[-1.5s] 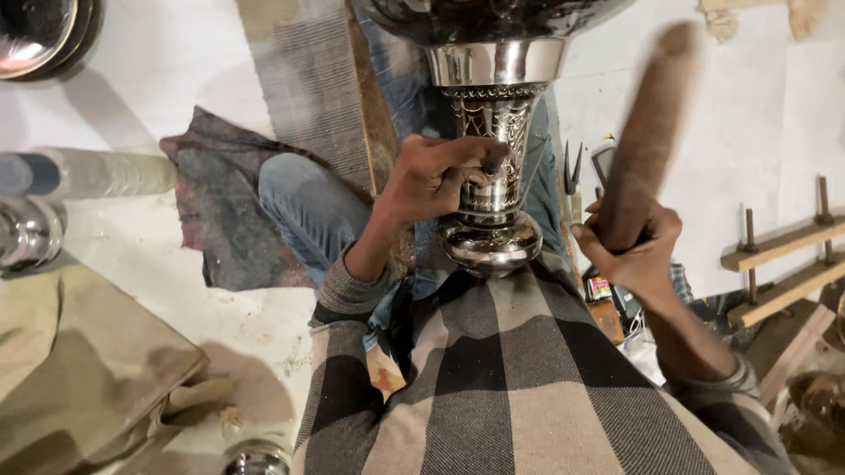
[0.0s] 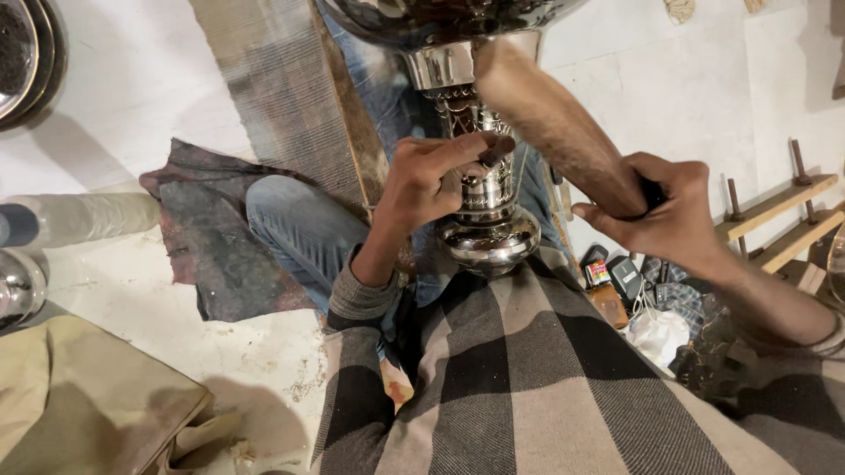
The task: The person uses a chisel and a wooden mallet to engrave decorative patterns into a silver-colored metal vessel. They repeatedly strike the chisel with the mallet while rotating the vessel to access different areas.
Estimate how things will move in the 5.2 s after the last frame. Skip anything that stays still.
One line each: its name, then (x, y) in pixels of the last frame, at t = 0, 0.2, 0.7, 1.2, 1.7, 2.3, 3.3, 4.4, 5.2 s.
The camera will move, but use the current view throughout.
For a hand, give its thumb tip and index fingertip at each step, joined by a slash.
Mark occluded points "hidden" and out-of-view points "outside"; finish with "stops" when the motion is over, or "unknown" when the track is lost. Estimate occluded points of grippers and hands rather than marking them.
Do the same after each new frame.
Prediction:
wooden mallet stick: (561, 129) (545, 138) (524, 137) (537, 116) (517, 143) (533, 154) (528, 178) (587, 70) (523, 123)
engraved silver metal vessel: (465, 63) (471, 56) (471, 59) (469, 42) (467, 57) (466, 56) (465, 47) (463, 54) (464, 47)
left hand: (457, 165)/(492, 141) (456, 157)/(484, 145) (448, 175)/(475, 153) (450, 173)/(476, 156) (450, 174)/(458, 162) (439, 177)/(447, 158) (434, 168)/(452, 150) (457, 181)/(484, 141) (451, 180)/(480, 152)
right hand: (590, 212)/(608, 189) (605, 200)/(616, 176) (635, 181)/(646, 149) (637, 175)/(642, 145) (633, 163)/(640, 146) (636, 180)/(640, 160) (625, 196)/(627, 163) (621, 175)/(628, 149) (628, 178)/(636, 148)

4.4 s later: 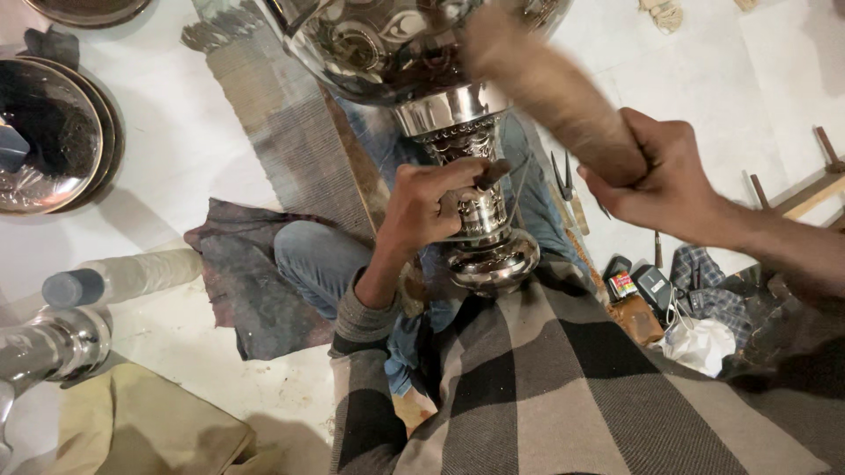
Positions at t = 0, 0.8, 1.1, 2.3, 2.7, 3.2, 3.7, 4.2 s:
wooden mallet stick: (557, 99) (509, 152) (519, 118) (510, 151) (513, 157) (554, 175) (558, 186) (550, 146)
left hand: (456, 210)/(474, 172) (452, 209)/(475, 181) (451, 188)/(475, 158) (451, 194)/(468, 175) (444, 201)/(467, 187) (448, 202)/(462, 184) (449, 207)/(458, 186) (457, 187)/(490, 163)
right hand: (605, 188)/(607, 164) (614, 190)/(616, 161) (576, 189)/(581, 162) (619, 172)/(622, 157) (611, 175)/(618, 157) (611, 192)/(617, 170) (615, 199)/(617, 177) (612, 195)/(620, 176)

